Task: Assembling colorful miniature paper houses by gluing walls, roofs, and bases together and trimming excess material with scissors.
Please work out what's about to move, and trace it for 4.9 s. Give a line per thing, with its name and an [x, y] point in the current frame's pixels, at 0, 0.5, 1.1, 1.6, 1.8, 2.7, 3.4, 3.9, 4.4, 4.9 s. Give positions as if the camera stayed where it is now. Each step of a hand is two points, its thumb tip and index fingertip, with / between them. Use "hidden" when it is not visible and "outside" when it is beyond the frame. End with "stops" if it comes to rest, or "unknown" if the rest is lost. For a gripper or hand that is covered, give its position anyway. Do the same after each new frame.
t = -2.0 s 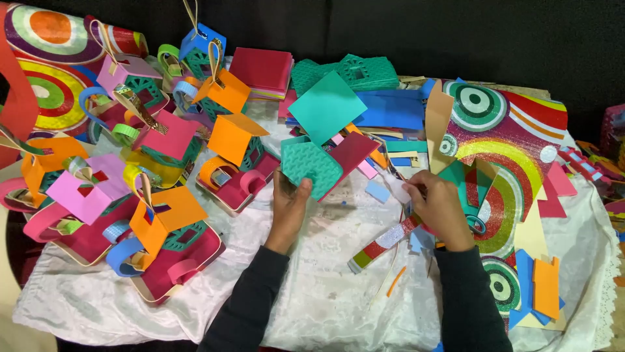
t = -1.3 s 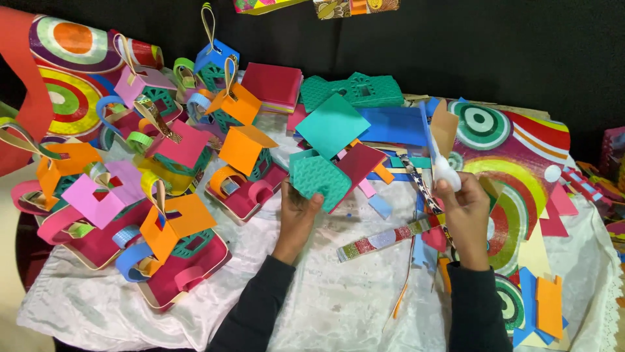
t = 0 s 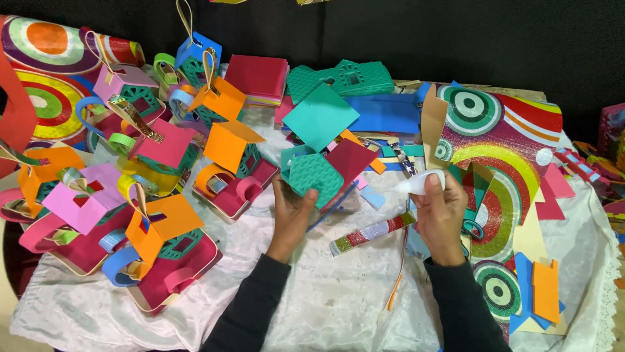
teal foam house with red base: [327, 175] [326, 176] [326, 177] [327, 177] [327, 177] [326, 177] [326, 178] [309, 169] [317, 171] [322, 186]
small white glue bottle: [422, 183] [418, 190] [418, 194] [421, 192] [420, 192] [433, 186] [445, 183] [415, 171] [403, 177] [389, 185]
multicolored glitter strip with cream back: [374, 232] [374, 232] [374, 232] [374, 232] [374, 232] [374, 232] [374, 232] [374, 232] [370, 222] [387, 205]
left hand: [318, 192]/[295, 170] [315, 191]/[294, 173] [313, 190]/[294, 175] [314, 189]/[295, 173] [315, 190]/[295, 174] [313, 190]/[295, 175] [315, 190]/[297, 174] [296, 186]/[281, 169] [307, 188]/[288, 170] [307, 185]/[299, 171]
right hand: [432, 173]/[417, 180] [423, 184]/[416, 190] [420, 189]/[418, 195] [426, 190]/[424, 194] [425, 190]/[423, 193] [439, 184]/[434, 187] [454, 178]/[447, 182] [404, 176]/[413, 176] [363, 229]/[367, 208] [389, 205]/[385, 190]

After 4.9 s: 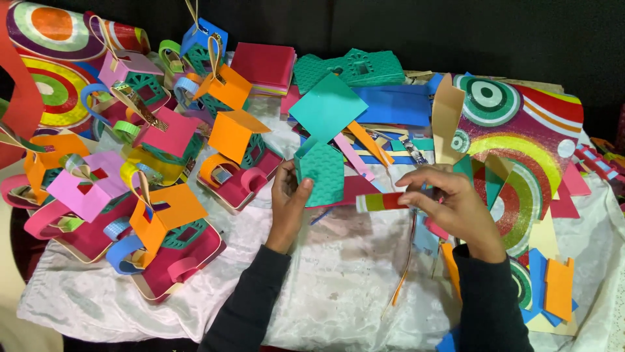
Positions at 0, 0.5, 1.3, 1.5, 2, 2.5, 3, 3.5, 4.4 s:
teal foam house with red base: [327, 179] [329, 180] [329, 181] [329, 181] [329, 181] [330, 181] [330, 178] [339, 182] [352, 206]
multicolored glitter strip with cream back: [396, 200] [381, 198] [380, 197] [381, 197] [380, 197] [379, 196] [378, 191] [386, 187] [387, 191]
left hand: [312, 178]/[304, 163] [312, 177]/[311, 167] [312, 176]/[310, 166] [312, 177]/[312, 167] [311, 177]/[311, 167] [312, 175]/[311, 166] [308, 177]/[294, 164] [345, 200]/[330, 168] [347, 200]/[349, 191]
right hand: [397, 200]/[393, 185] [378, 194]/[379, 191] [377, 192]/[381, 193] [376, 192]/[380, 194] [374, 192]/[378, 193] [373, 191]/[377, 192] [372, 185]/[376, 184] [381, 179]/[384, 178] [385, 183]/[386, 184]

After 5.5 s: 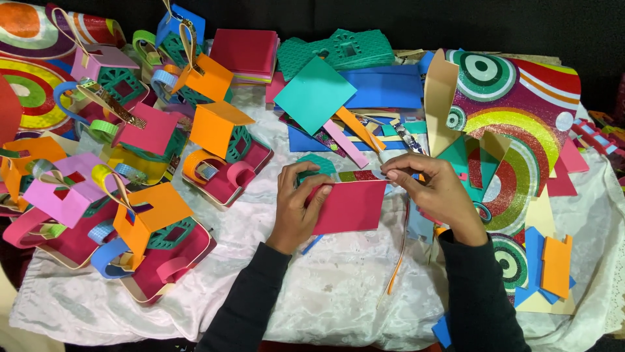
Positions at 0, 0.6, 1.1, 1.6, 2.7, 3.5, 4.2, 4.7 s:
teal foam house with red base: [339, 197] [338, 194] [340, 193] [341, 195] [342, 194] [333, 147] [327, 154] [303, 153]
multicolored glitter strip with cream back: [376, 175] [371, 162] [370, 158] [369, 158] [370, 156] [330, 231] [353, 238] [369, 214]
left hand: [326, 184]/[332, 179] [311, 178]/[317, 174] [308, 177]/[315, 173] [309, 176]/[315, 174] [304, 177]/[311, 177] [290, 172]/[315, 164] [317, 178]/[306, 163] [310, 171]/[305, 163]
right hand: [387, 171]/[380, 169] [380, 173]/[381, 169] [375, 173]/[375, 170] [374, 173]/[374, 168] [378, 176]/[380, 161] [373, 175]/[367, 183] [418, 151]/[424, 144] [411, 157]/[411, 148]

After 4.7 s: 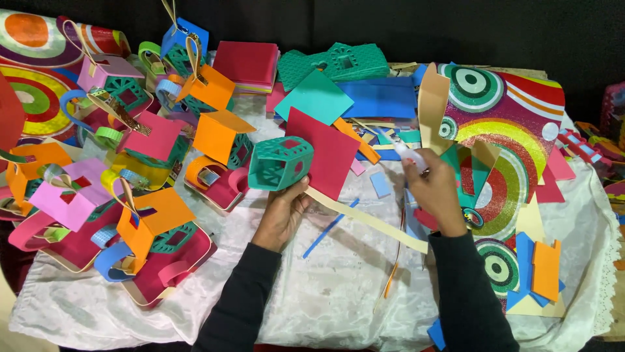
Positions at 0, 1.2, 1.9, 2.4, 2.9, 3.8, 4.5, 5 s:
teal foam house with red base: [303, 159] [293, 168] stops
small white glue bottle: [412, 159] [416, 189] [415, 191] [416, 190] [418, 191] [424, 190] [418, 193] [416, 195]
multicolored glitter strip with cream back: [366, 219] [372, 227] [373, 227] [374, 229] [376, 232] [379, 239] [374, 235] [371, 234]
left hand: [309, 177]/[304, 169] [313, 178]/[316, 180] [314, 179]/[318, 181] stops
right hand: [407, 164]/[406, 155] [411, 180]/[402, 178] [407, 183]/[400, 180] [409, 181]/[402, 177] [411, 181]/[405, 178] [420, 180]/[413, 178] [410, 185]/[405, 182] [408, 186]/[402, 183]

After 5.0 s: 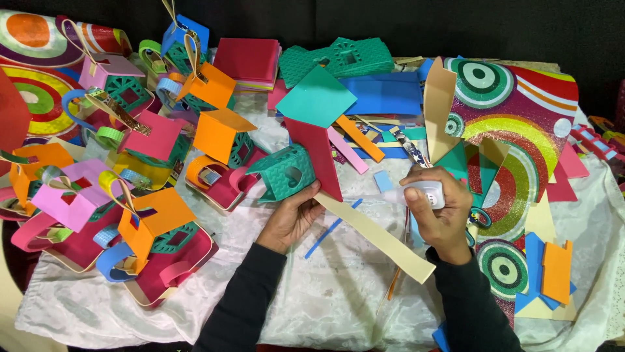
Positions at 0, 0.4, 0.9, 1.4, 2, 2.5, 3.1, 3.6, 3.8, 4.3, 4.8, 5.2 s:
teal foam house with red base: [297, 168] [300, 168] [304, 169] [306, 170] [309, 171] [310, 171] [313, 173] [314, 173] [314, 173] [306, 168] [303, 166] [319, 170]
small white glue bottle: [419, 195] [429, 191] [429, 191] [432, 190] [439, 189] [442, 188] [453, 183] [454, 180] [454, 181] [434, 161] [388, 191] [388, 191]
multicolored glitter strip with cream back: [374, 234] [378, 239] [380, 247] [381, 249] [384, 254] [384, 256] [384, 261] [385, 262] [385, 262] [381, 248] [383, 239] [381, 194]
left hand: [318, 182]/[323, 181] [319, 185]/[324, 185] [321, 187]/[328, 188] [324, 188]/[331, 188] [327, 189]/[334, 189] [328, 190]/[334, 190] [331, 192]/[336, 194] [330, 193]/[337, 192] [330, 193]/[337, 193] [323, 186]/[329, 187] [323, 181]/[326, 182] [334, 186]/[334, 191]
right hand: [410, 185]/[404, 182] [425, 182]/[414, 177] [425, 182]/[417, 177] [431, 180]/[420, 174] [439, 181]/[429, 176] [443, 181]/[436, 176] [453, 178]/[444, 172] [458, 176]/[448, 167] [458, 176]/[448, 167] [433, 155]/[429, 157] [375, 214]/[377, 175] [363, 210]/[366, 198]

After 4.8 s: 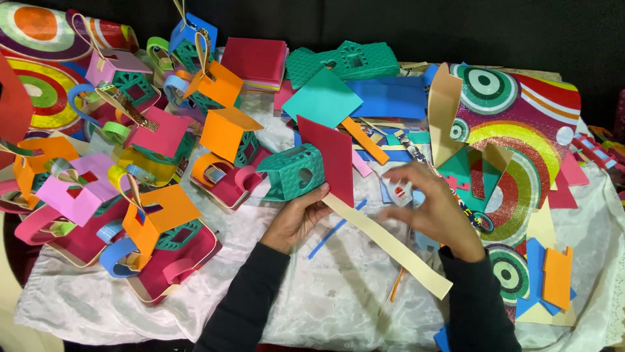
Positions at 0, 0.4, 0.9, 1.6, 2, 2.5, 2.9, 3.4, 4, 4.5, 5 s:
teal foam house with red base: [310, 167] [326, 171] [349, 186] [325, 182] [333, 184] [337, 181] stops
multicolored glitter strip with cream back: [388, 242] [387, 197] [402, 201] [328, 159] [345, 156] [360, 162] [369, 166] [363, 170] stops
left hand: [329, 182]/[332, 183] [340, 187]/[340, 193] [340, 209]/[345, 229] [341, 189]/[294, 159] [336, 190]/[307, 167] [337, 191]/[316, 168] [329, 187]/[316, 164] [318, 184]/[314, 167] [316, 183]/[321, 168] stops
right hand: [381, 216]/[383, 178] [369, 212]/[373, 199] [412, 190]/[402, 194] [411, 167]/[403, 174] [404, 194]/[419, 130] [391, 165]/[408, 111] [378, 162]/[394, 122] [369, 174]/[389, 125] [369, 176]/[386, 128] stops

